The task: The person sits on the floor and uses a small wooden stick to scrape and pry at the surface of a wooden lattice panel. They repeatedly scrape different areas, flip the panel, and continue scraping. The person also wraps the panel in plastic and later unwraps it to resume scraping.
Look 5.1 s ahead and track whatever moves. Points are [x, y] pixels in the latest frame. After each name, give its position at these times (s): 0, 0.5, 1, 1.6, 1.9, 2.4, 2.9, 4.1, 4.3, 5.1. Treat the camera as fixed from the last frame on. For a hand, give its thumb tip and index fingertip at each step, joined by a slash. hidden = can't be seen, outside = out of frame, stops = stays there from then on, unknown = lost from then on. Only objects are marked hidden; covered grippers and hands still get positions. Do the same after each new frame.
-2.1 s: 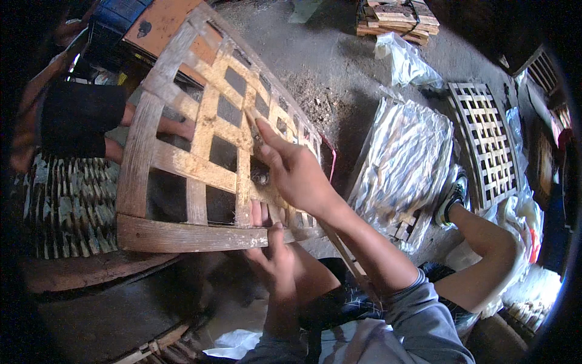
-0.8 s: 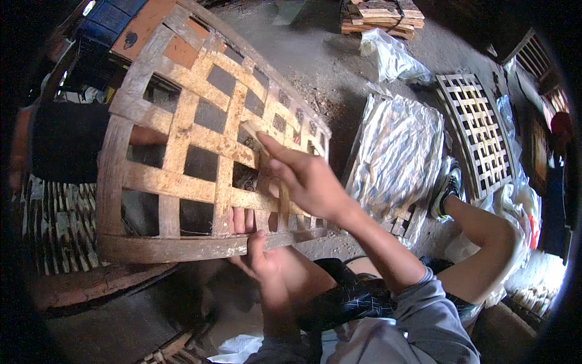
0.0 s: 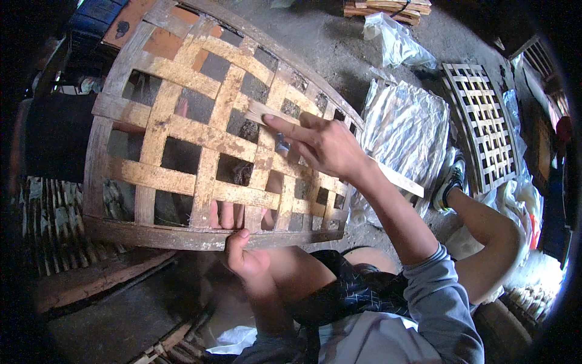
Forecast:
woven wooden lattice panel: [232, 141] [230, 138] [233, 142] [221, 154] [219, 156] [193, 158] [214, 150] [457, 138] [457, 149] [334, 187]
flat wooden stick: [341, 153] [349, 164] [374, 169] [348, 204] [334, 203] [318, 231] [350, 212] hidden hidden hidden
left hand: [240, 234]/[209, 198] [239, 235]/[209, 201] [233, 232]/[200, 202] [234, 227]/[195, 209] [239, 228]/[197, 210] [261, 239]/[206, 227] [248, 242]/[198, 215] [277, 273]/[253, 222] [302, 273]/[308, 221] [277, 296]/[260, 284]
right hand: [299, 146]/[273, 121] [303, 149]/[283, 122] [333, 155]/[313, 133] [318, 191]/[306, 162] [300, 189]/[290, 161] [282, 192]/[276, 165] [322, 137]/[335, 126] unknown

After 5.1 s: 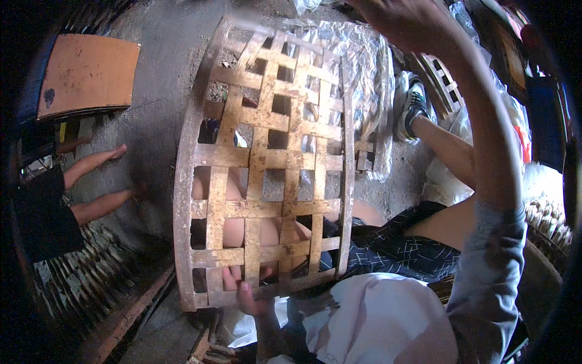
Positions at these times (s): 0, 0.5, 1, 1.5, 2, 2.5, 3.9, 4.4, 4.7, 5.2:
flat wooden stick: hidden [413, 117] [355, 211] [345, 219] [346, 192] [341, 206] [350, 257] [352, 246] [351, 239] [354, 236]
left hand: [249, 282]/[231, 275] [264, 288]/[247, 277] [267, 284]/[245, 275] [280, 282]/[253, 283] [273, 283]/[252, 284] [281, 273]/[247, 281] [270, 272]/[252, 276] [272, 272]/[252, 275] [281, 261]/[253, 274] [278, 267]/[249, 276]
right hand: [346, 18]/outside [355, 81]/[357, 79] [321, 170]/[308, 141] [312, 167]/[303, 139] [313, 131]/[305, 111] [311, 159]/[302, 133] [319, 227]/[306, 193] [322, 215]/[314, 181] [321, 205]/[314, 174] [323, 206]/[312, 170]

